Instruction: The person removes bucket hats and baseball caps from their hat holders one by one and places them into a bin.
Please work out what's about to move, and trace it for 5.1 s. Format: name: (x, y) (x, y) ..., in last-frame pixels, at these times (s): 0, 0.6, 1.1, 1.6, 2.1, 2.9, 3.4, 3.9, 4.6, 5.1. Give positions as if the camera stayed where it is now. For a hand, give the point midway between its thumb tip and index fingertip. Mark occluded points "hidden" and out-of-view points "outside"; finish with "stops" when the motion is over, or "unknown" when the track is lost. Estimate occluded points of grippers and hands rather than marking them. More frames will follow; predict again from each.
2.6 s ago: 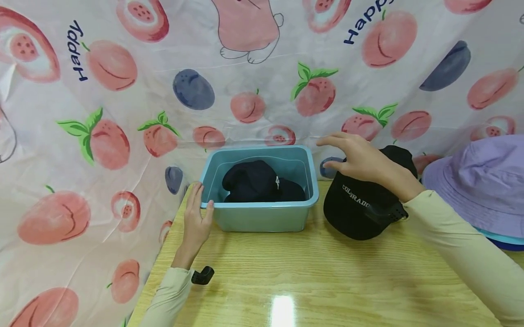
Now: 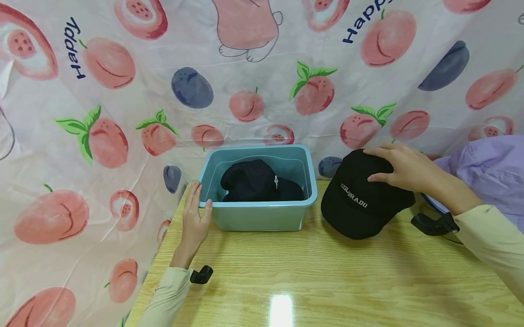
black COLORADO baseball cap: (364, 193) (367, 189) (367, 184) (366, 180) (365, 185) (364, 182) (367, 184) (369, 183) (370, 181) (366, 185)
right hand: (366, 165) (376, 158) (378, 150) (381, 148) (373, 152) (379, 148) (380, 151) (383, 151) (382, 155) (381, 169)

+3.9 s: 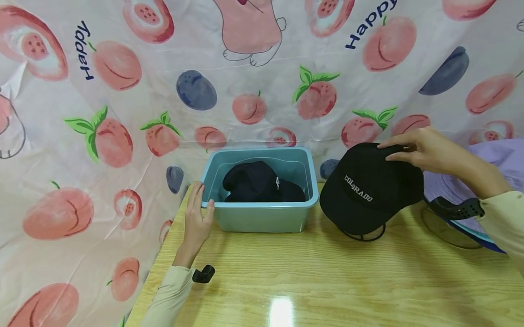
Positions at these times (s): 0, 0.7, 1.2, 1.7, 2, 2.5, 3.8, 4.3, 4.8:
black COLORADO baseball cap: (369, 186) (370, 184) (366, 188) (371, 190) (372, 182) (363, 168) (305, 155) (293, 152) (279, 156)
right hand: (383, 155) (382, 159) (381, 173) (396, 159) (401, 144) (393, 127) (328, 110) (313, 107) (297, 114)

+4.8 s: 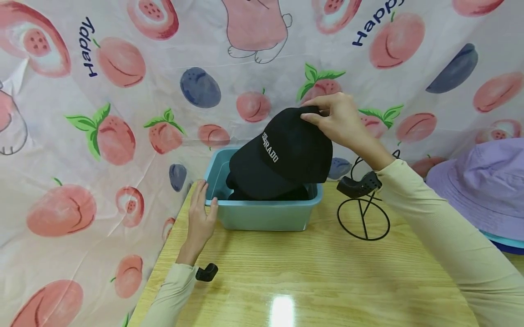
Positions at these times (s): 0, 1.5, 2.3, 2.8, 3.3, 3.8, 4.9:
black COLORADO baseball cap: (284, 154) (259, 177) (258, 181) stops
right hand: (303, 112) (277, 150) (278, 170) (283, 168) (289, 164) (301, 161) (327, 155)

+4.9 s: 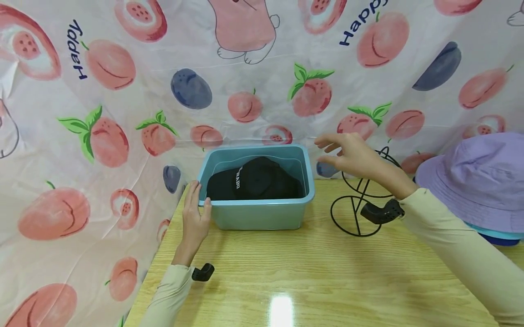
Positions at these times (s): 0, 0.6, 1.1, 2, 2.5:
right hand: (317, 153) (337, 147) (353, 142) (377, 139) (395, 139)

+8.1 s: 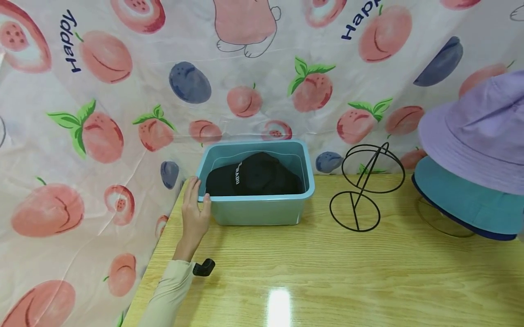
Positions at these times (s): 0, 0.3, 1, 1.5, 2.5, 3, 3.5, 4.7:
lavender bucket hat: hidden hidden (436, 109) (407, 110) (344, 124) (314, 133) (289, 146) (263, 161)

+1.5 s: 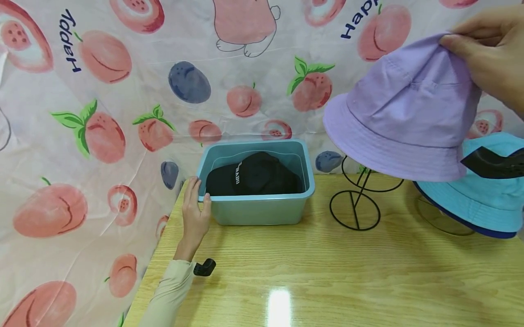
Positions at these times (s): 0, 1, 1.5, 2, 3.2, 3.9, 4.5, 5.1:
lavender bucket hat: (408, 111) (344, 124) (313, 134) (289, 147) (263, 161) (258, 154) (258, 163) (257, 168)
right hand: (443, 31) (367, 58) (328, 71) (295, 92) (264, 117) (267, 116) (262, 142) (265, 155)

